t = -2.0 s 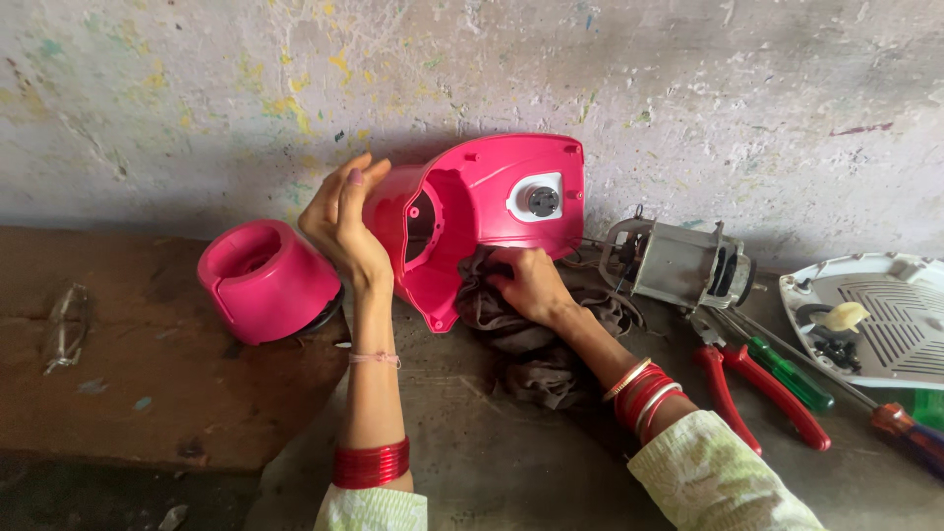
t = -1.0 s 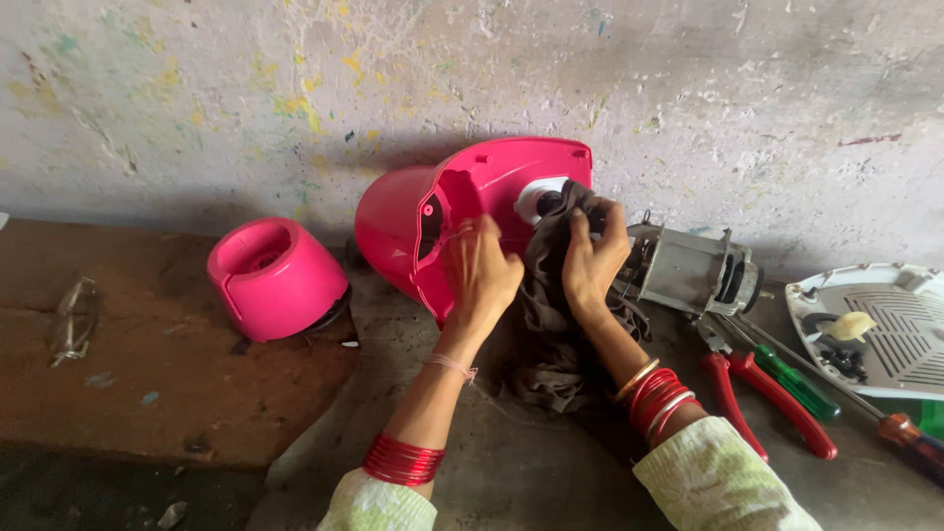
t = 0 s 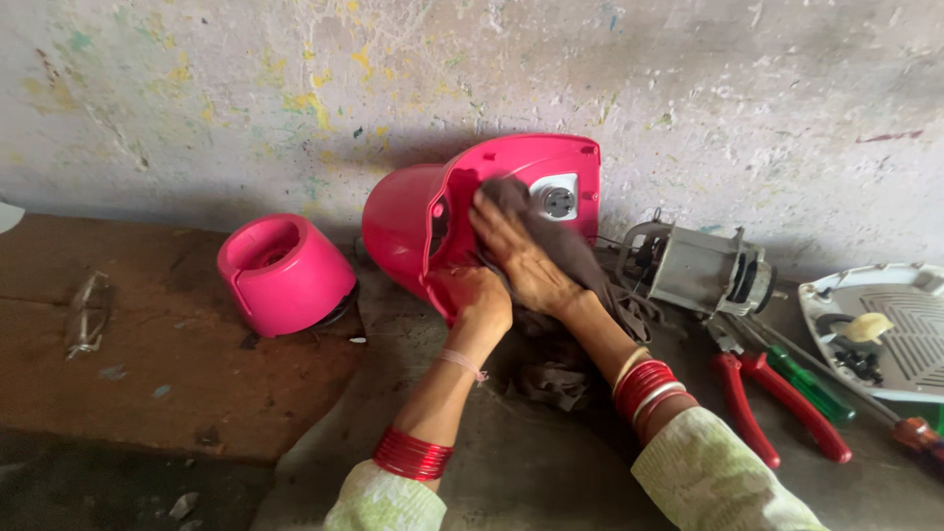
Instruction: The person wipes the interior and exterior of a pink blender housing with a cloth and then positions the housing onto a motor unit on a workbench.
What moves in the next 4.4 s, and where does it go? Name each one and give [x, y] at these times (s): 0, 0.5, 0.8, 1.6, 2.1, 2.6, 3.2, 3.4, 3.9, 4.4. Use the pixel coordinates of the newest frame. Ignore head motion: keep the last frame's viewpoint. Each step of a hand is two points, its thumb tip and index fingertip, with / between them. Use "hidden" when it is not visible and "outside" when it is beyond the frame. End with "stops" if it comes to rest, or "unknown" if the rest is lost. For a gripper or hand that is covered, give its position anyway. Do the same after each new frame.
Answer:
dark brown cloth: [563, 280] [543, 302] [547, 292] [552, 293] [546, 292] [546, 298] [545, 291] [544, 290] [547, 293] [550, 296]
left hand: [491, 294]/[473, 265] [495, 301]/[471, 255] [490, 294]/[471, 235] [505, 287]/[501, 261] [519, 275]/[458, 208] [521, 278]/[461, 211] [518, 276]/[459, 216] [514, 279]/[462, 217] [516, 286]/[465, 215] [518, 287]/[466, 216]
right hand: [490, 264]/[473, 214] [541, 241]/[536, 193] [511, 260]/[507, 236] [541, 224]/[544, 184] [534, 224]/[536, 192] [530, 215]/[539, 202] [532, 213]/[543, 188] [534, 230]/[535, 195] [542, 230]/[538, 198] [560, 209]/[558, 191]

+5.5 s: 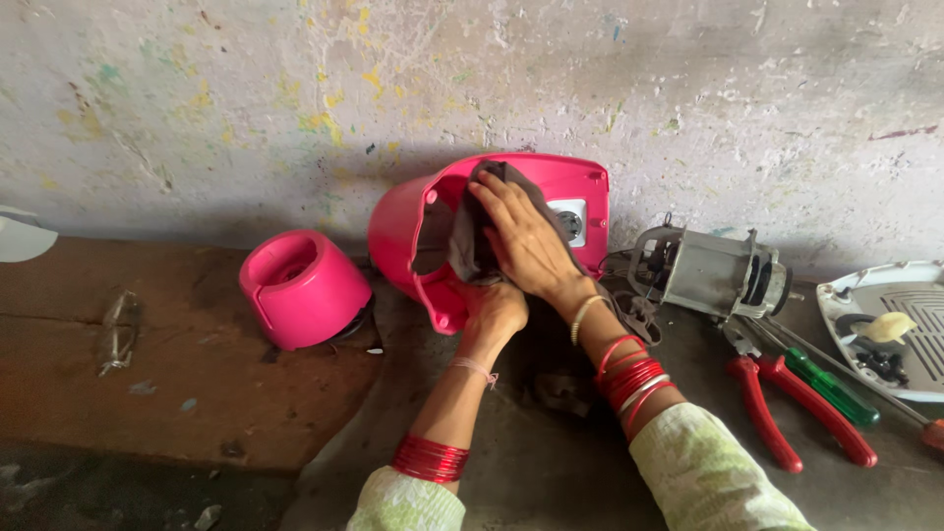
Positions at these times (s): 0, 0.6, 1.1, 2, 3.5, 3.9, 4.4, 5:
dark brown cloth: [522, 265] [542, 282] [549, 282] [554, 290] [553, 304] [552, 300] [554, 300] [552, 314]
right hand: [489, 236]/[475, 184] [517, 219]/[536, 183] [505, 239]/[531, 191] [531, 230]/[540, 193] [501, 250]/[492, 208] [539, 231]/[542, 189] [505, 246]/[500, 202] [512, 248]/[508, 219]

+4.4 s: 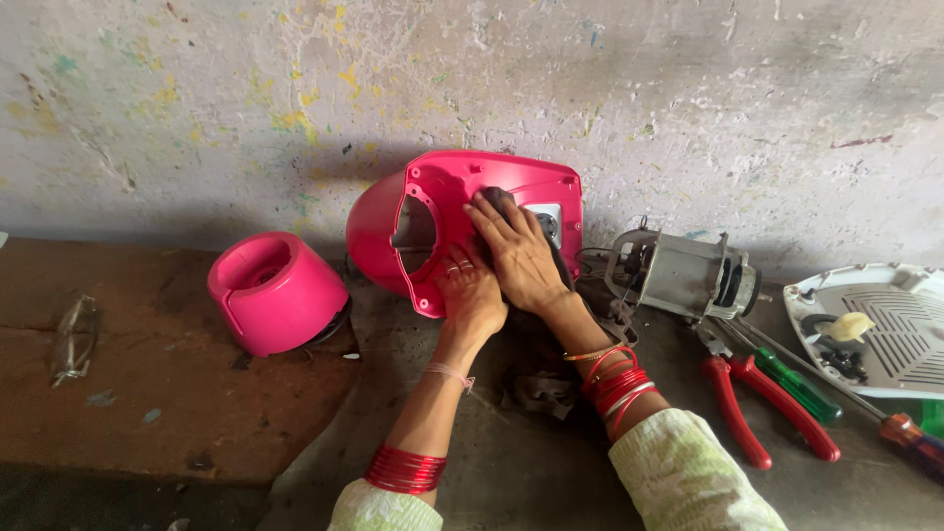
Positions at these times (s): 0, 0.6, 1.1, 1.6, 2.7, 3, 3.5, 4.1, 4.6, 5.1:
dark brown cloth: [534, 298] [532, 312] [535, 319] [531, 309] [533, 318] [542, 327] [546, 326] [553, 340] [549, 332] [550, 332]
right hand: [485, 244]/[479, 201] [492, 247]/[488, 218] [493, 252]/[493, 234] [513, 238]/[518, 218] [500, 247]/[493, 226] [508, 270]/[510, 251] [501, 281]/[493, 259] [513, 275]/[532, 276] [500, 282]/[514, 263] [514, 269]/[532, 267]

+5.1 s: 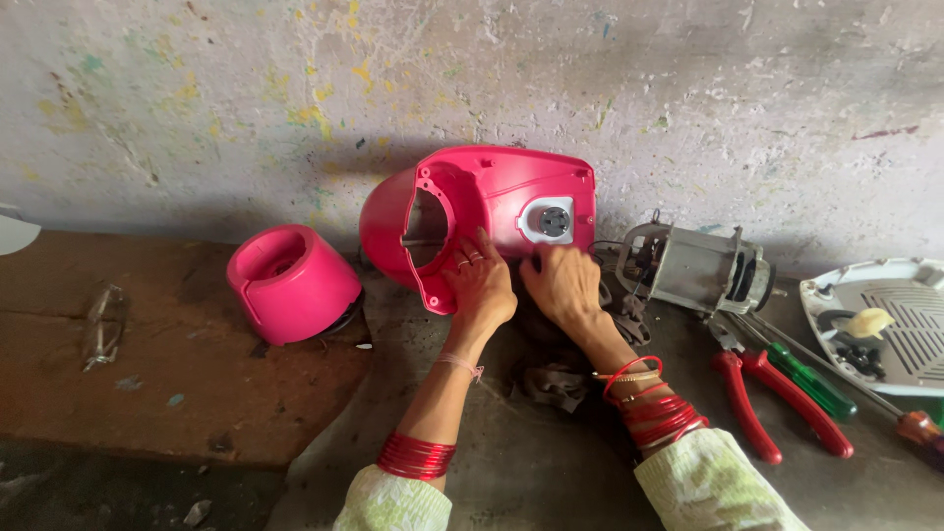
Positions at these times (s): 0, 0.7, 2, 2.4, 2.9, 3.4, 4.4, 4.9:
dark brown cloth: [561, 327] [566, 331] [580, 318] stops
right hand: [526, 264]/[544, 262] [514, 276]/[518, 261] [535, 277]/[541, 260] [515, 276]/[510, 257] [529, 279]/[545, 269] [511, 279]/[514, 268] [528, 274]/[543, 270] [521, 272]/[531, 262]

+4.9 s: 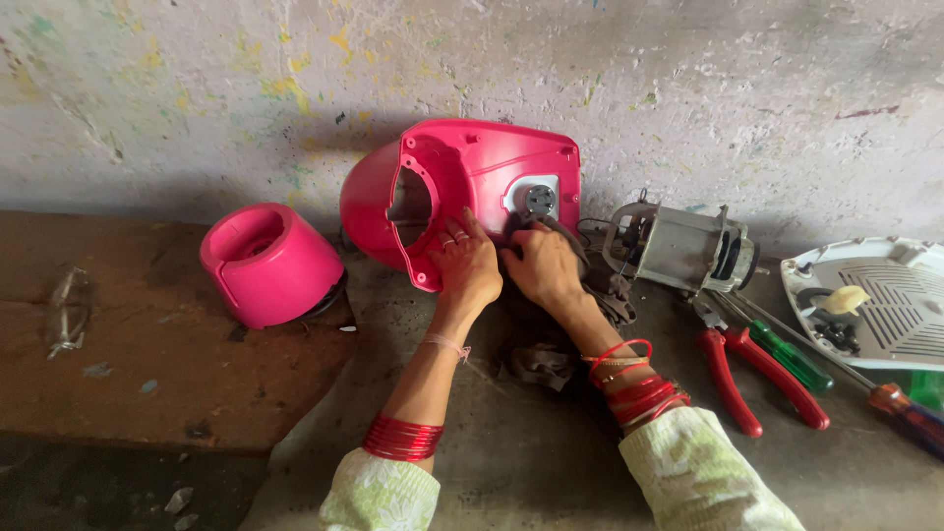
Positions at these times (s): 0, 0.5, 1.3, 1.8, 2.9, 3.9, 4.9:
large pink blender housing: [462, 199] [463, 199] [462, 197] [458, 198] [457, 199] [459, 198] [444, 225]
dark brown cloth: [559, 298] [557, 308] [550, 303] [549, 269] [553, 297] [547, 299] [581, 282]
left hand: [488, 265]/[461, 209] [486, 267]/[460, 209] [485, 268]/[460, 209] [487, 270]/[459, 210] [488, 269]/[455, 205] [490, 202]/[450, 193] [483, 183]/[451, 184]
right hand: [504, 251]/[515, 241] [498, 249]/[508, 248] [516, 230]/[526, 228] [521, 213]/[558, 166] [507, 256]/[507, 233] [563, 224]/[550, 216] [614, 197]/[609, 185]

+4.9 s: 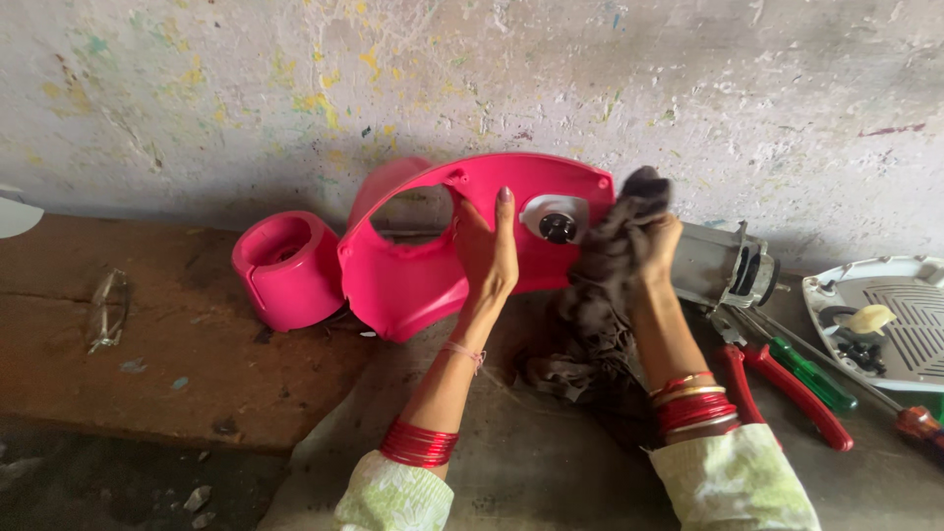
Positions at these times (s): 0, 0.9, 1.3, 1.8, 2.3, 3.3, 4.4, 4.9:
large pink blender housing: [466, 236] [477, 207] [473, 205] [479, 206] [475, 207] [462, 201] [465, 251] [465, 251]
dark brown cloth: [600, 295] [596, 298] [589, 297] [591, 296] [587, 303] [588, 308] [606, 308] [620, 284]
left hand: [505, 196]/[474, 196] [466, 187]/[485, 171] [489, 190]/[502, 181] [531, 200]/[491, 168] [504, 196]/[481, 193] [474, 183]/[477, 194] [527, 260]/[536, 276] [584, 279]/[582, 302]
right hand: [634, 212]/[630, 200] [632, 218]/[622, 216] [629, 215]/[621, 220] [629, 187]/[635, 188] [583, 233]/[578, 213] [585, 238]/[588, 198] [679, 190]/[678, 183] [657, 179]/[671, 154]

